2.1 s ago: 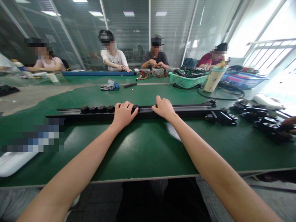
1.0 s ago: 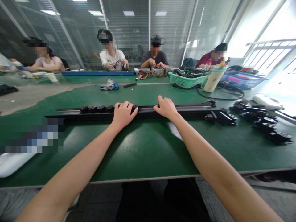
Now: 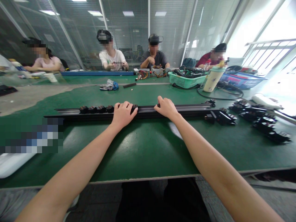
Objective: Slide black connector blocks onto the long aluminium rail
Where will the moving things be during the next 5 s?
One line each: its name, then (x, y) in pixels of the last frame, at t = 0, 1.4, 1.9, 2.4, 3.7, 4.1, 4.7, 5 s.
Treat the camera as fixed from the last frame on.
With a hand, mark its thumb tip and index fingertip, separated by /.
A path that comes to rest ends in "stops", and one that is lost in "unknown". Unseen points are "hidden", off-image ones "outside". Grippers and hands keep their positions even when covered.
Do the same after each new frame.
right hand: (157, 106)/(159, 103) (156, 107)/(160, 104) (156, 106)/(160, 106) (158, 106)/(161, 105) (160, 106)/(163, 104) stops

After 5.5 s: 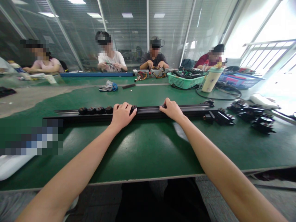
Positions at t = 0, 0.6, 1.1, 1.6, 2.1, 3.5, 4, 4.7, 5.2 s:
black connector block: (165, 106) (165, 106) (166, 106) (167, 106) (168, 106) (170, 105) (171, 105) stops
right hand: (161, 107)/(164, 105) (161, 107)/(164, 105) (163, 107)/(165, 105) (164, 107)/(166, 105) (164, 107)/(167, 105) (166, 108)/(170, 105) (167, 108)/(172, 104) (167, 108)/(172, 104) (168, 108)/(175, 104)

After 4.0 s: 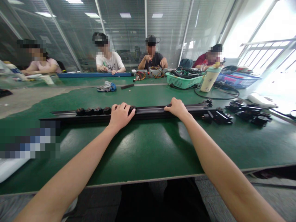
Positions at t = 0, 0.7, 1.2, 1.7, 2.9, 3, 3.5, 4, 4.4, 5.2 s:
black connector block: (170, 105) (170, 105) (171, 106) (172, 105) (173, 105) (173, 105) (174, 105) (175, 105) stops
right hand: (166, 108)/(170, 104) (166, 108)/(171, 104) (167, 108)/(173, 104) (168, 108)/(174, 104) (170, 106)/(175, 104) (170, 106)/(175, 104) (170, 105)/(176, 104) (172, 105)/(177, 103) (173, 105)/(178, 103) (175, 105)/(179, 103)

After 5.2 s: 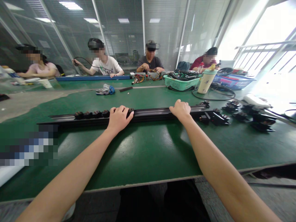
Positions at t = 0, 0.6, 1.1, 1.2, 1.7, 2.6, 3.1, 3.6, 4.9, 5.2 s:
black connector block: (175, 107) (176, 107) (177, 107) (177, 107) (178, 108) (180, 107) (180, 107) (179, 108) (181, 107) (181, 107)

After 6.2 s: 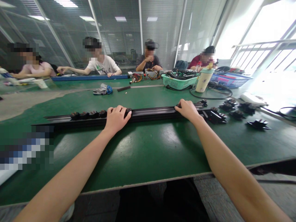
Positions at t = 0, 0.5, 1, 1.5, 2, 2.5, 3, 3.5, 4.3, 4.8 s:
black connector block: (180, 106) (181, 106) (182, 106) (183, 106) (184, 106) (184, 106) (185, 106) (186, 106) stops
right hand: (176, 107)/(179, 106) (177, 107)/(181, 107) (178, 107)/(182, 106) (180, 106)/(184, 106) (180, 107)/(185, 106) (181, 107)/(185, 106) (181, 107)/(185, 106) (182, 107)/(186, 106) stops

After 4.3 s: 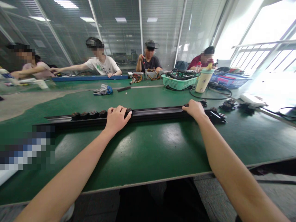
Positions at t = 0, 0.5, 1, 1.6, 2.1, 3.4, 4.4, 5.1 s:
black connector block: (187, 105) (187, 106) (189, 107) (190, 107) (190, 107) (193, 106) (195, 104) (196, 105)
right hand: (183, 107)/(187, 107) (183, 107)/(187, 107) (186, 107)/(191, 105) (187, 106)/(192, 105) (188, 106)/(192, 104) (189, 106)/(195, 104) stops

